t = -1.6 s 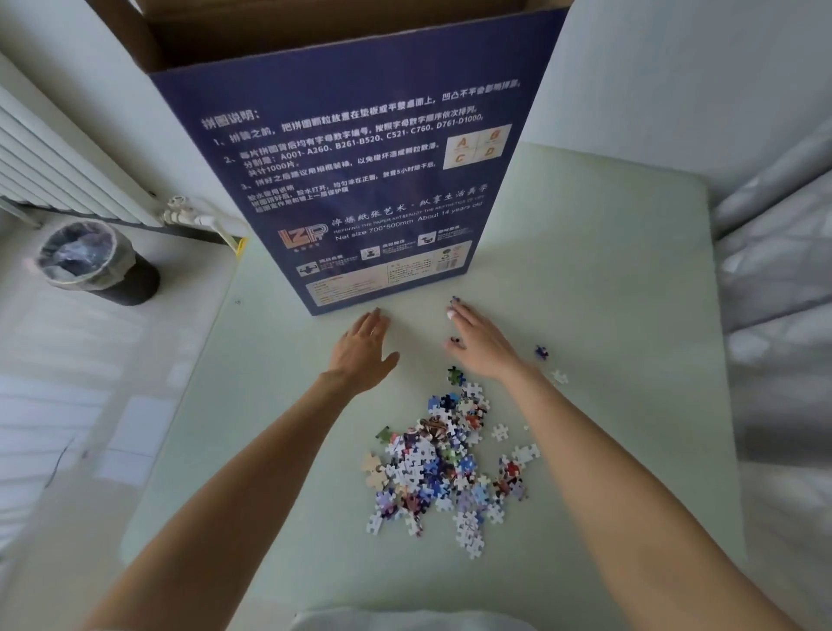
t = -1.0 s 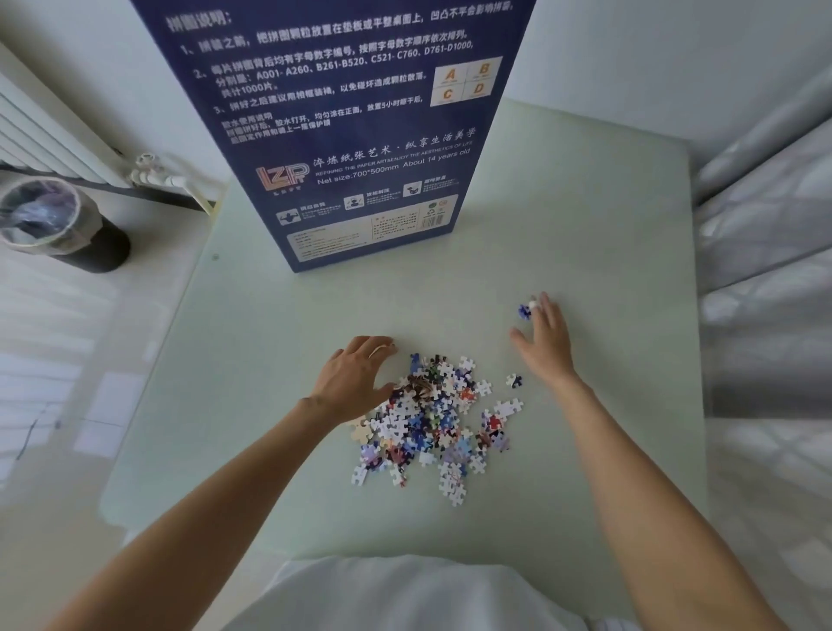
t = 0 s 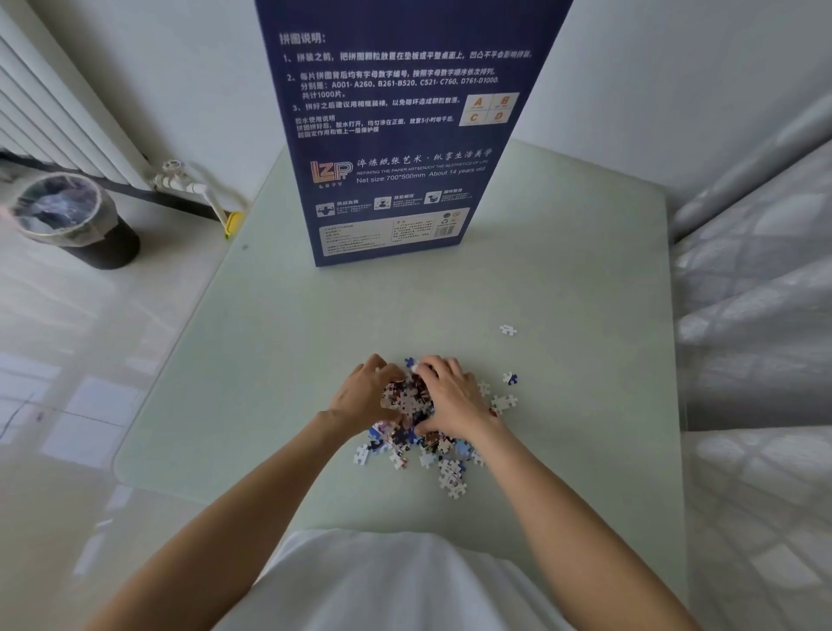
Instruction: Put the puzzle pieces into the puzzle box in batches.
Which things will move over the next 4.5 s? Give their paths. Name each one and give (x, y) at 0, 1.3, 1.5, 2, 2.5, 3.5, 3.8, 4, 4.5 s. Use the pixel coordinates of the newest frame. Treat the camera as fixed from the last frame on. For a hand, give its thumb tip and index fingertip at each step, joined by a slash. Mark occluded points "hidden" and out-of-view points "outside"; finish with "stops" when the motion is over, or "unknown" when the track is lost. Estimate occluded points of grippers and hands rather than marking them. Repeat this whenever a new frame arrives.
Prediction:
handful of puzzle pieces: (395, 394) (384, 398) (380, 399) (375, 367) outside hidden hidden hidden hidden
handful of puzzle pieces: (417, 398) (419, 414) (425, 409) (447, 379) (519, 24) outside hidden hidden hidden
left hand: (404, 413)/(406, 368) (391, 408)/(386, 390) (384, 408)/(392, 389) (388, 374)/(388, 362) outside outside outside outside (400, 345)/(400, 300)
right hand: (410, 429)/(414, 364) (407, 427)/(412, 387) (410, 411)/(415, 383) (428, 386)/(436, 361) (492, 41)/(501, 2) outside outside (466, 7)/outside (525, 372)/(524, 342)

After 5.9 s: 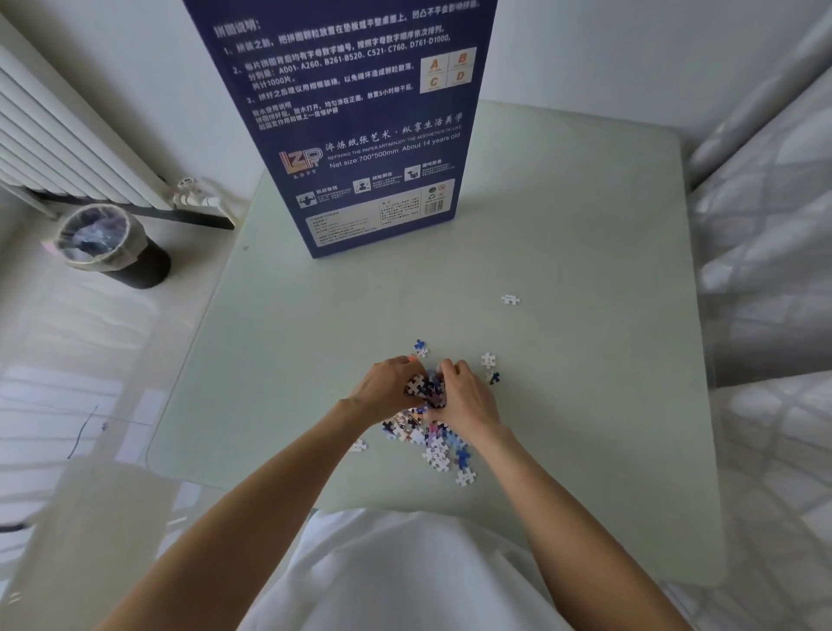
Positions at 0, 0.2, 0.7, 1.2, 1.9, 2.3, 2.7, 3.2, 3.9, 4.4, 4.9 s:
handful of puzzle pieces: (417, 386) (414, 387) (402, 384) (379, 362) outside outside hidden hidden hidden hidden hidden
handful of puzzle pieces: (437, 389) (435, 391) (428, 387) (449, 378) outside outside hidden hidden hidden hidden hidden
left hand: (425, 397)/(425, 371) (424, 399)/(423, 371) (409, 391)/(412, 375) (385, 366)/(388, 356) outside outside outside outside (412, 259)/(423, 245) (399, 291)/(393, 256) (394, 405)/(406, 369)
right hand: (421, 413)/(442, 374) (422, 409)/(442, 375) (421, 403)/(428, 368) (434, 384)/(443, 371) outside outside outside outside (501, 314)/(495, 300) (499, 332)/(505, 300) (446, 407)/(445, 374)

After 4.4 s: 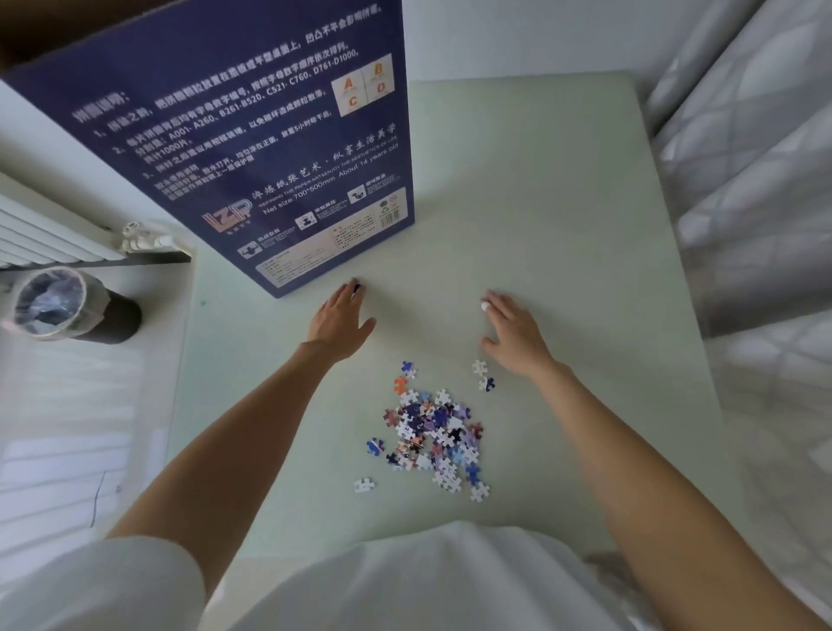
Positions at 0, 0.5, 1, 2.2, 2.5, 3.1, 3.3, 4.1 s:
handful of puzzle pieces: hidden (398, 431) (404, 439) (412, 438) (417, 437) (407, 431) (389, 427) outside
handful of puzzle pieces: hidden (436, 428) (431, 437) (430, 435) (434, 431) (445, 426) (455, 422) outside
left hand: (374, 315)/(360, 279) (393, 439)/(398, 398) (385, 454)/(389, 417) (426, 450)/(411, 417) (436, 448)/(420, 416) (421, 440)/(412, 428) (403, 436)/(397, 419) outside
right hand: (485, 335)/(485, 299) (446, 430)/(438, 394) (447, 462)/(441, 419) (431, 446)/(433, 415) (429, 451)/(432, 414) (441, 441)/(444, 419) (442, 432)/(453, 418) outside

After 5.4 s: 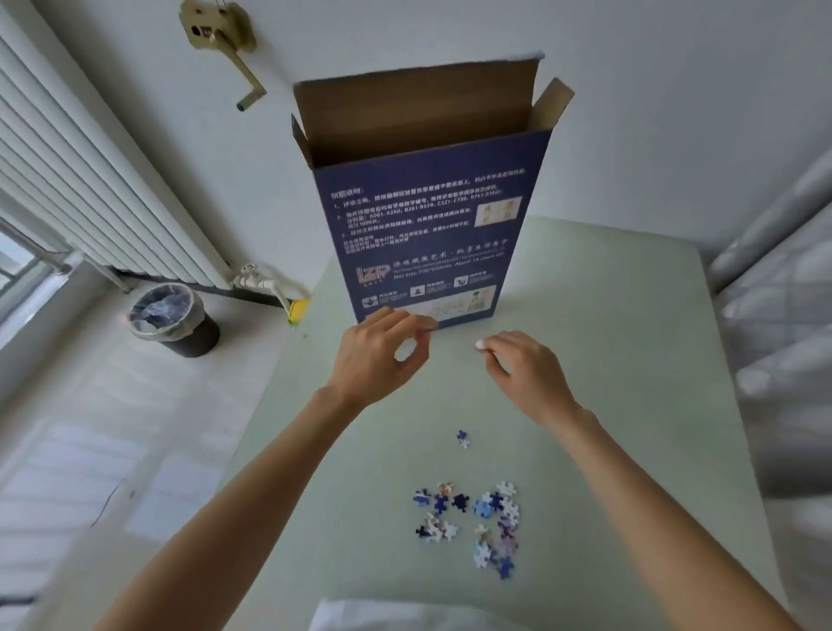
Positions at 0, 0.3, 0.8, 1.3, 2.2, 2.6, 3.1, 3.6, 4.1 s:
handful of puzzle pieces: (437, 511) (437, 511) (448, 519) (449, 522) (444, 531) (447, 537) (451, 533) (438, 507) (396, 130)
handful of puzzle pieces: (498, 524) (498, 524) (527, 601) (496, 596) (475, 603) (478, 615) (493, 612) (569, 597) (495, 147)
left hand: (427, 333)/(430, 322) (433, 464)/(423, 415) (440, 542)/(449, 486) (458, 562)/(442, 480) (451, 548)/(437, 505) (453, 547)/(445, 517) (453, 546)/(450, 519) (447, 515)/(438, 503) (413, 134)/(412, 124)
right hand: (488, 349)/(479, 343) (457, 467)/(452, 434) (501, 564)/(508, 496) (485, 563)/(485, 492) (469, 536)/(456, 502) (469, 540)/(462, 509) (468, 543)/(468, 516) (505, 511)/(520, 506) (463, 161)/(483, 150)

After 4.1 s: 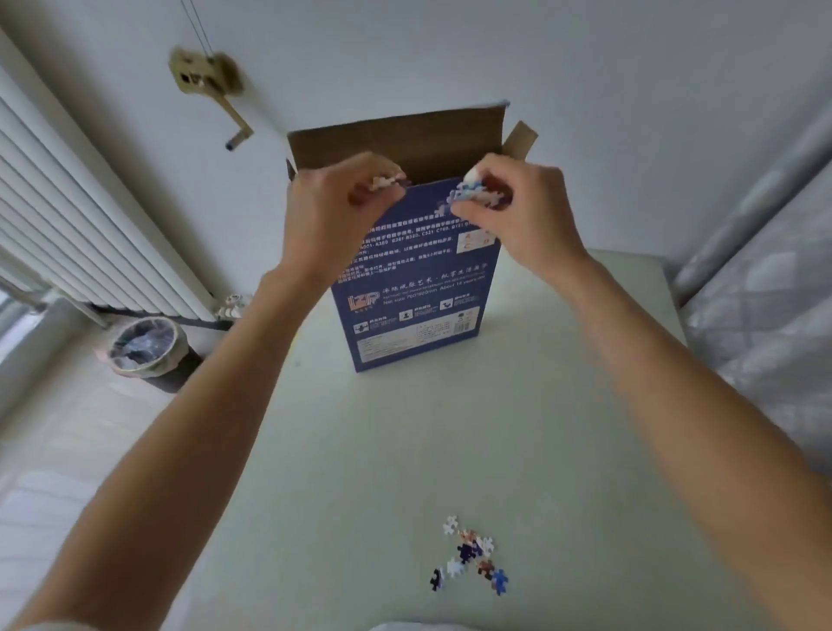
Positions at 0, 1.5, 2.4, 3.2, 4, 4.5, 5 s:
small bunch of puzzle pieces: (493, 574) (493, 574) (502, 584) (498, 593) (491, 575) (488, 566) (487, 566)
left hand: (402, 184)/(401, 175) (423, 347)/(425, 321) (438, 582)/(431, 555) (443, 587)/(439, 570) (442, 594)/(443, 573) (460, 573)/(459, 542) (453, 576)/(451, 561)
right hand: (447, 205)/(463, 194) (468, 366)/(465, 354) (497, 587)/(505, 578) (493, 602)/(503, 573) (491, 585)/(489, 558) (485, 566)/(485, 544) (486, 566)/(482, 538)

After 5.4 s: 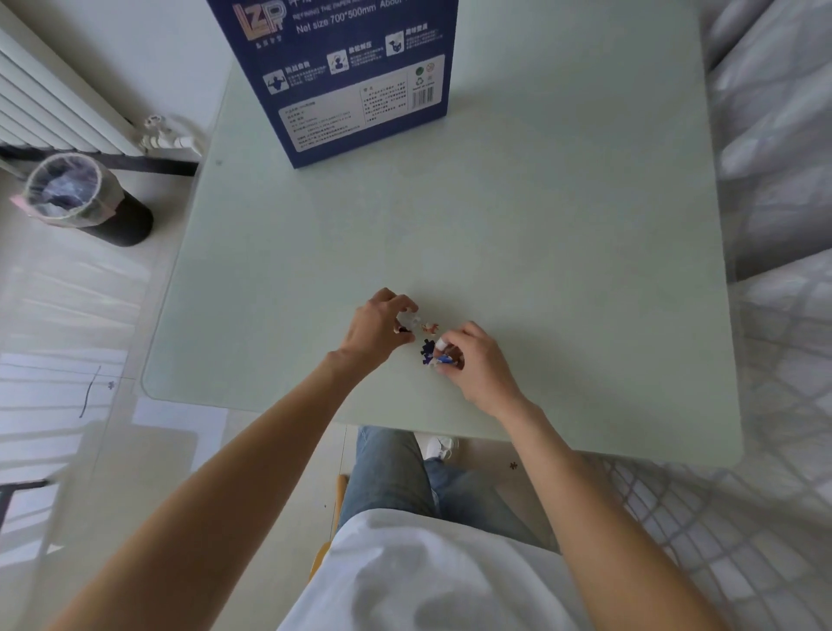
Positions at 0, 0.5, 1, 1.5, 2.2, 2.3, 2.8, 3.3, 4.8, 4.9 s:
small bunch of puzzle pieces: (406, 323) (405, 325) (408, 330) (429, 331) (432, 358) (438, 358) (435, 353) (404, 307) hidden hidden
small bunch of puzzle pieces: (446, 356) (432, 354) (437, 360) (459, 357) (471, 353) (477, 350) (456, 327) (442, 290) hidden outside
left hand: (412, 337)/(413, 309) (411, 334)/(415, 306) (412, 340)/(410, 323) (430, 340)/(432, 327) (438, 370)/(439, 362) (442, 366)/(442, 354) (442, 351)/(441, 333) (417, 327)/(416, 316) outside outside
right hand: (439, 366)/(438, 353) (435, 359)/(431, 336) (437, 373)/(439, 354) (450, 366)/(456, 342) (462, 355)/(465, 339) (468, 353)/(467, 342) (455, 329)/(452, 321) (442, 307)/(442, 301) outside outside

